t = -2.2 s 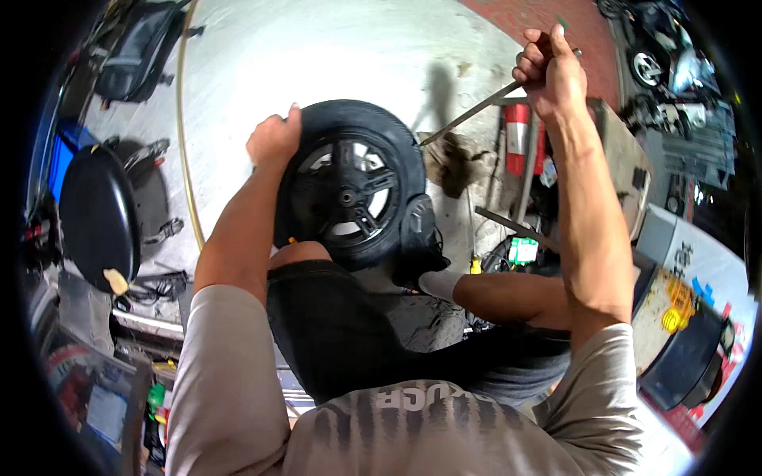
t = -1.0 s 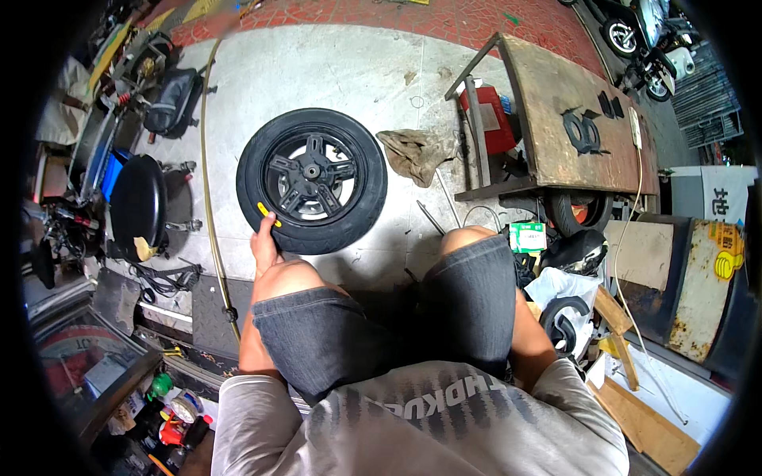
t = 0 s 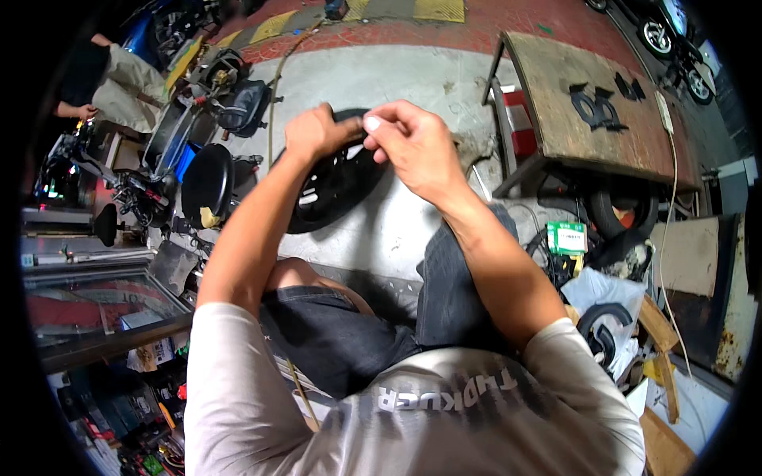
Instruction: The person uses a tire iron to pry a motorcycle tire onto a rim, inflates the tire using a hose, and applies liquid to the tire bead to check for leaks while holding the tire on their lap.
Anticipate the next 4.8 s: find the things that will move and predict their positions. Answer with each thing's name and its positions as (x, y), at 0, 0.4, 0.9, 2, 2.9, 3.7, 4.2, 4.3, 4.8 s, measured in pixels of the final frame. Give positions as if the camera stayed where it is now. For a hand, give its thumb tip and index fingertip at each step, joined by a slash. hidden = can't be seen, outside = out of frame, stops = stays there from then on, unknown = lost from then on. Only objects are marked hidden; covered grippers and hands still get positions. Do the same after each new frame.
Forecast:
black motorcycle wheel with tire: (331, 173) (329, 165) (325, 191) (339, 172) (332, 174) (335, 169) (331, 168) stops
left hand: (355, 124)/(320, 114) (295, 180)/(284, 156) (322, 151)/(297, 152) (338, 124)/(311, 126) (335, 119)/(311, 124) (335, 114)/(315, 124) (328, 111)/(317, 125) stops
right hand: (367, 122)/(369, 124) (381, 147)/(395, 140) (358, 201)/(364, 203) (357, 206)/(363, 209) (355, 204)/(357, 216) (353, 198)/(355, 209) (351, 199)/(356, 203) (350, 200)/(356, 210) (397, 197)/(407, 198)

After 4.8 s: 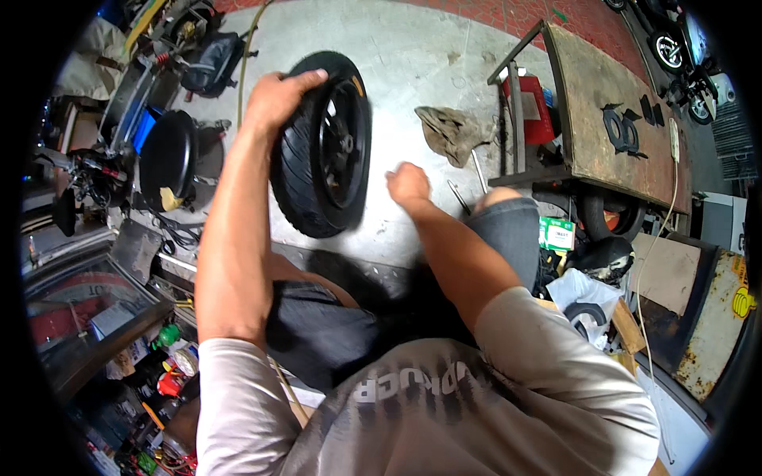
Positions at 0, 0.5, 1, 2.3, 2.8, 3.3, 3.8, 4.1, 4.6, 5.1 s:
black motorcycle wheel with tire: (321, 144) (341, 146) (335, 151) (341, 167) (336, 159) (361, 137) (324, 160) (318, 169) (308, 138) (318, 133)
tan air hose with orange end and metal chuck: (242, 89) (242, 89) (237, 168) (294, 238) (249, 228) (249, 235) (281, 303) (305, 329) (441, 290) (377, 259)
left hand: (326, 76)/(310, 90) (314, 64)/(315, 76) (260, 214)/(246, 217) (337, 433)/(338, 437) (301, 181)/(286, 171) (291, 183)/(290, 185) (287, 196)/(292, 203) (267, 161)/(254, 164) (253, 102)/(243, 107) (288, 84)/(259, 90)
right hand: (389, 175)/(399, 176) (338, 61)/(346, 48) (293, 109)/(309, 84) (299, 104)/(309, 95) (307, 124)/(312, 112) (340, 90)/(349, 84) (251, 142)/(269, 128) (252, 143)/(256, 152) (343, 152)/(345, 167) (333, 154)/(339, 160)

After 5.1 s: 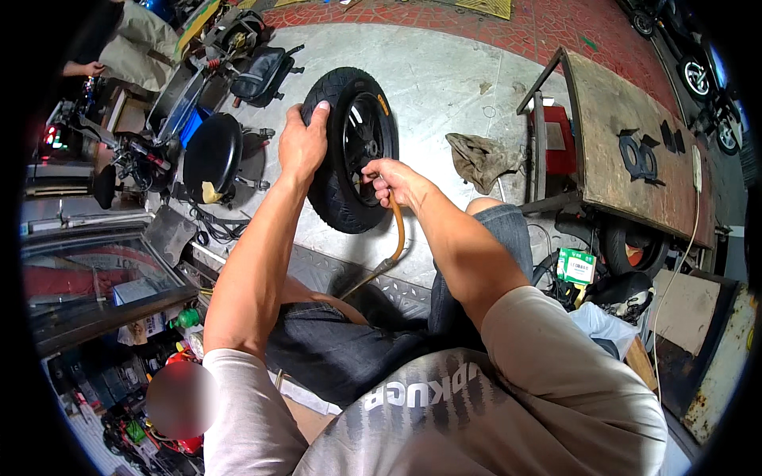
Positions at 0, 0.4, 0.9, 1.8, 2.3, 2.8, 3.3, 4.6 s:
left hand: (324, 104)/(299, 106) (344, 96)/(313, 98) (348, 89)/(316, 93) (344, 88)/(313, 92) (334, 91)/(303, 95) (327, 93)/(297, 97) stops
right hand: (363, 171)/(368, 177) (364, 175)/(372, 175) (364, 171)/(374, 173) (362, 166)/(361, 180) (355, 169)/(355, 179) (353, 171)/(353, 181) unknown

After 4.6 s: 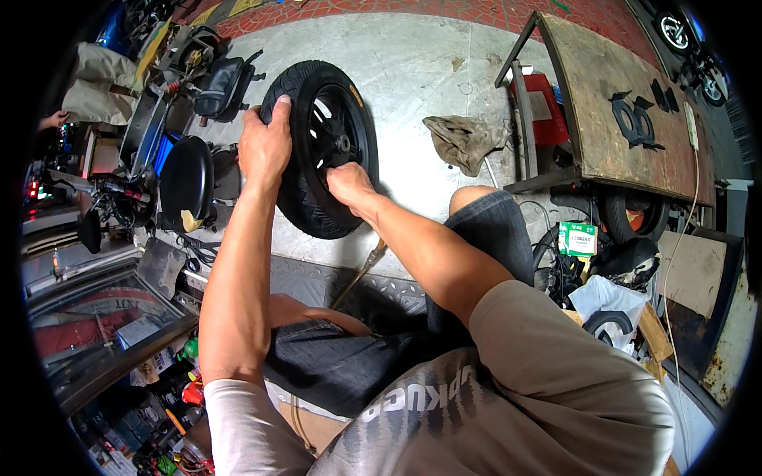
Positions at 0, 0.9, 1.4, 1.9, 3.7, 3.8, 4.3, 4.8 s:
black motorcycle wheel with tire: (320, 150) (320, 149) (320, 147) (317, 151) (309, 162) stops
tan air hose with orange end and metal chuck: (375, 256) (373, 257) (349, 267) (302, 268) stops
left hand: (284, 97)/(255, 109) (287, 94)/(256, 107) (290, 90)/(258, 104) (278, 94)/(251, 110) (264, 107)/(241, 126) stops
right hand: (327, 172)/(332, 181) (328, 171)/(332, 179) (391, 156)/(384, 158) (358, 257)/(360, 251) (342, 208)/(335, 178) (343, 210)/(335, 177) (345, 218)/(337, 177) (373, 240)/(373, 205)

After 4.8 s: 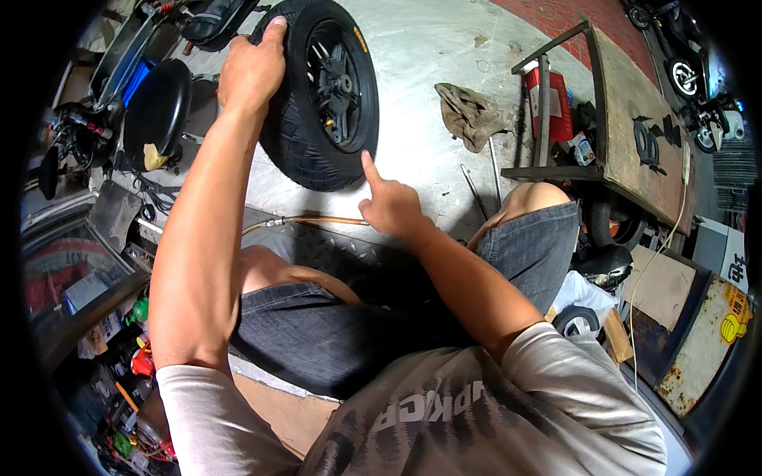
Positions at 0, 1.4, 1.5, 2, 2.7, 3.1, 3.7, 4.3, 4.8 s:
black motorcycle wheel with tire: (317, 94) (321, 87) (320, 87) (324, 85) (333, 83) (336, 82) stops
tan air hose with orange end and metal chuck: (273, 223) (273, 223) (273, 223) (273, 223) (273, 223) (273, 223) (273, 223) (273, 223) (235, 255)
left hand: (279, 18)/(241, 40) (291, 14)/(250, 34) (290, 14)/(249, 34) (293, 15)/(248, 32) (312, 8)/(263, 23) (317, 6)/(265, 20) (329, 9)/(278, 18) (338, 9)/(287, 17) outside/(311, 12)
right hand: (366, 200)/(371, 161) (337, 112)/(340, 112) (333, 114)/(336, 115) (333, 117)/(343, 123) (341, 117)/(347, 126) (341, 113)/(348, 123) (342, 119)/(352, 135) (348, 123)/(354, 124) (363, 54)/(376, 44)

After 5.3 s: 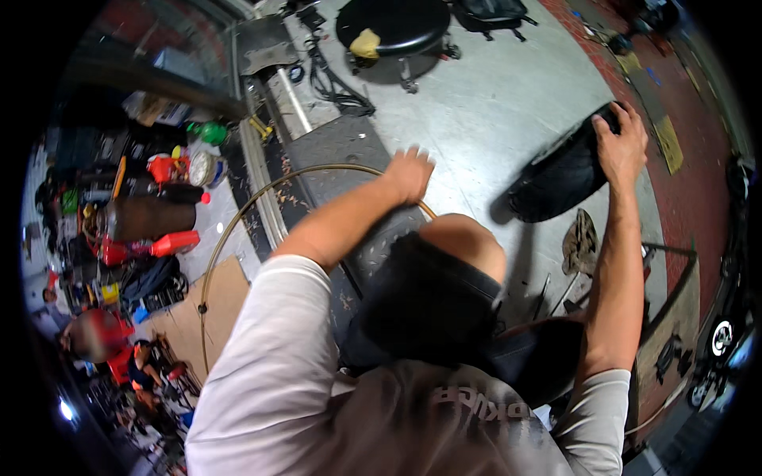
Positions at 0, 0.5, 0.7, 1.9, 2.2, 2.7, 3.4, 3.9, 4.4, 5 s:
black motorcycle wheel with tire: (564, 170) (536, 156) (542, 156) (566, 131) (618, 138) (620, 135) (608, 127) (628, 132) (621, 15) outside
tan air hose with orange end and metal chuck: (310, 169) (276, 262) (293, 372) hidden hidden hidden hidden hidden hidden hidden
left hand: (428, 181)/(433, 165) (384, 240)/(372, 235) (328, 319)/(323, 325) (608, 147)/(593, 97) (613, 149)/(616, 113) (614, 159)/(618, 127) (602, 147)/(600, 104) (625, 146)/(622, 112) (621, 2)/outside unknown
right hand: (603, 120)/(617, 106) (548, 87)/(551, 71) (550, 85)/(552, 69) (614, 93)/(621, 88) (628, 119)/(641, 121) (631, 140)/(643, 139) outside (651, 408)/(637, 410) outside (714, 309)/(706, 314)

